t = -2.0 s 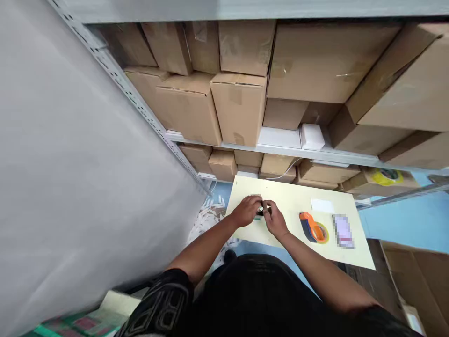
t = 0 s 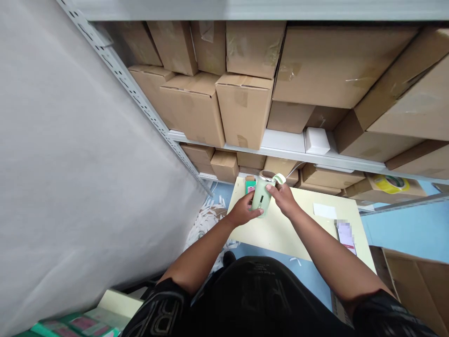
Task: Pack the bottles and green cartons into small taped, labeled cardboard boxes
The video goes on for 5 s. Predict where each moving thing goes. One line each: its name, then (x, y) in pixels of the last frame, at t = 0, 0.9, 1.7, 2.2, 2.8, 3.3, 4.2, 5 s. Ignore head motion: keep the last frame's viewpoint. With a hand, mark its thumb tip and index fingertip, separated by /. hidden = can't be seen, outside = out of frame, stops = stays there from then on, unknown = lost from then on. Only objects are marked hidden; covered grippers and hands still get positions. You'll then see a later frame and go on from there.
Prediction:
pale green bottle: (262, 195) (276, 205) (289, 211) (277, 203) (266, 200) (262, 204) (264, 207) (282, 219)
left hand: (264, 211)/(262, 193) (276, 225)/(270, 206) (287, 235)/(288, 218) (272, 226)/(272, 208) (255, 213)/(263, 203) (259, 220)/(263, 199) (262, 225)/(263, 205) (279, 235)/(276, 217)
right hand: (266, 185)/(264, 182) (280, 199)/(280, 189) (300, 205)/(284, 198) (284, 198)/(280, 185) (275, 192)/(279, 182) (264, 195)/(274, 181) (268, 195)/(270, 189) (281, 216)/(284, 198)

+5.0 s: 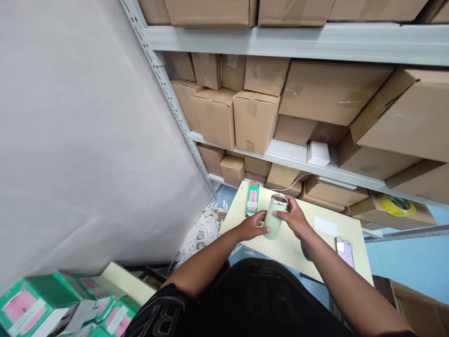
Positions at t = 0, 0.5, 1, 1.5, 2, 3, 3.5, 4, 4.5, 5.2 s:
pale green bottle: (275, 216) (284, 212) (282, 214) (275, 187) (265, 184) (257, 201) (255, 197) (253, 198) hidden hidden
left hand: (271, 230)/(271, 215) (254, 200)/(248, 198) (258, 190)/(251, 182) (252, 198)/(258, 183) (250, 205)/(257, 189) (255, 209)/(256, 192) (254, 208)/(251, 193) (253, 209)/(247, 191) (246, 208)/(252, 200) (254, 189)/(256, 190)
right hand: (274, 212)/(280, 198) (281, 212)/(292, 202) (280, 216)/(293, 209) (274, 187)/(289, 181) (267, 182)/(278, 178) (257, 206)/(260, 197) (254, 204)/(258, 191) (258, 208)/(258, 198) (257, 209)/(254, 200) (259, 206)/(258, 202)

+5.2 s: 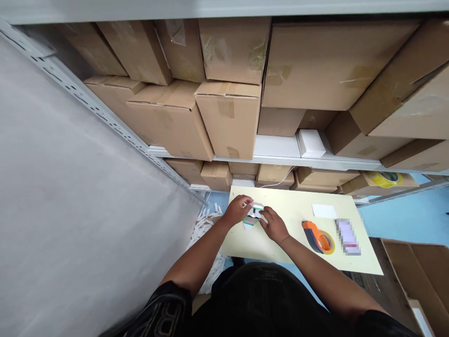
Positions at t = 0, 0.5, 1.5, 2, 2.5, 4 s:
green and pink carton: (253, 214) (253, 213) (251, 210) (246, 195) stops
left hand: (252, 204)/(253, 202) (249, 216)/(253, 215) (247, 221)/(243, 207) (240, 205)/(237, 192) (237, 210)/(234, 199) outside
right hand: (261, 219)/(258, 213) (260, 219)/(258, 214) (255, 221)/(253, 209) (248, 203)/(247, 194) (254, 209)/(254, 200) outside

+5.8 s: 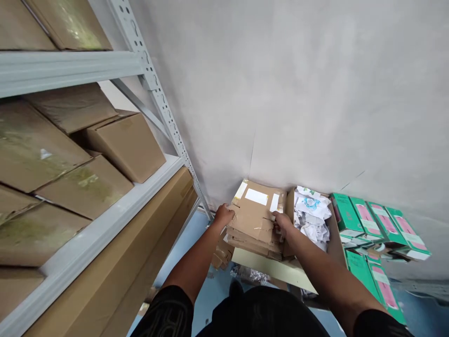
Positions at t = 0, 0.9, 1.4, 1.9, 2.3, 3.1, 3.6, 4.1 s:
small cardboard box with white label: (255, 212) (365, 262) outside hidden hidden hidden hidden hidden
left hand: (234, 212)/(231, 206) (327, 238)/(319, 232) outside outside outside outside outside outside
right hand: (269, 210)/(271, 213) (387, 282)/(376, 274) outside outside unknown

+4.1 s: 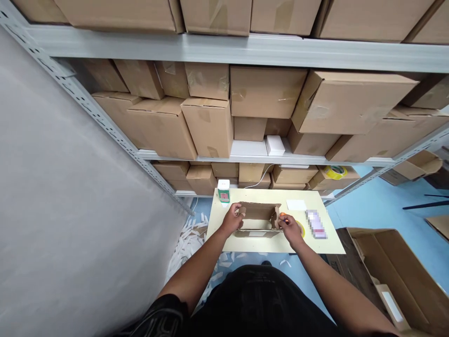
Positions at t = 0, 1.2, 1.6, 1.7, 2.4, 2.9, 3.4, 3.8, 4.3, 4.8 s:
orange and blue tape dispenser: (296, 227) (296, 227) (296, 227) (296, 227) (290, 221) (268, 214) (265, 215) (264, 215) stops
left hand: (244, 214)/(242, 206) (245, 218)/(245, 215) (250, 219)/(253, 220) (253, 219)/(255, 221) (253, 218)/(252, 218) (252, 217)/(253, 217) (248, 206)/(250, 210) (248, 211)/(247, 213) (237, 216)/(236, 217) (238, 220)/(239, 222)
right hand: (279, 220)/(280, 220) (280, 218)/(279, 219) (277, 219)/(277, 216) (283, 219)/(282, 219) (296, 222)/(296, 229) (272, 208)/(281, 218) (266, 210)/(276, 217) (264, 210)/(273, 217) (260, 211)/(274, 217) (259, 213)/(274, 218)

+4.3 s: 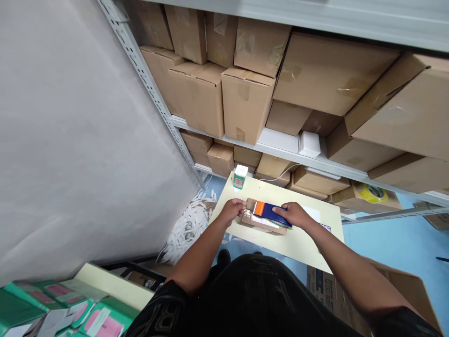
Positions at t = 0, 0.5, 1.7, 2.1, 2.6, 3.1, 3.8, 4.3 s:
small cardboard box with white label: (262, 221) (262, 221) (280, 220) (276, 212) (280, 213) (277, 212) (277, 215) (280, 212)
orange and blue tape dispenser: (272, 213) (271, 215) (283, 215) (324, 227) (314, 230) (300, 232) (301, 226) (301, 226)
left hand: (246, 205)/(245, 205) (245, 209)/(246, 210) (257, 229)/(264, 200) (252, 226)/(258, 197) (252, 226)/(259, 197) (252, 228)/(257, 197) (251, 201)/(249, 201) (248, 202)/(250, 207)
right hand: (271, 209)/(284, 219) (270, 210)/(283, 219) (279, 209)/(292, 220) (323, 221)/(333, 234) (305, 221)/(318, 231) (301, 224)/(303, 236) (296, 217)/(291, 224) (300, 215)/(293, 223)

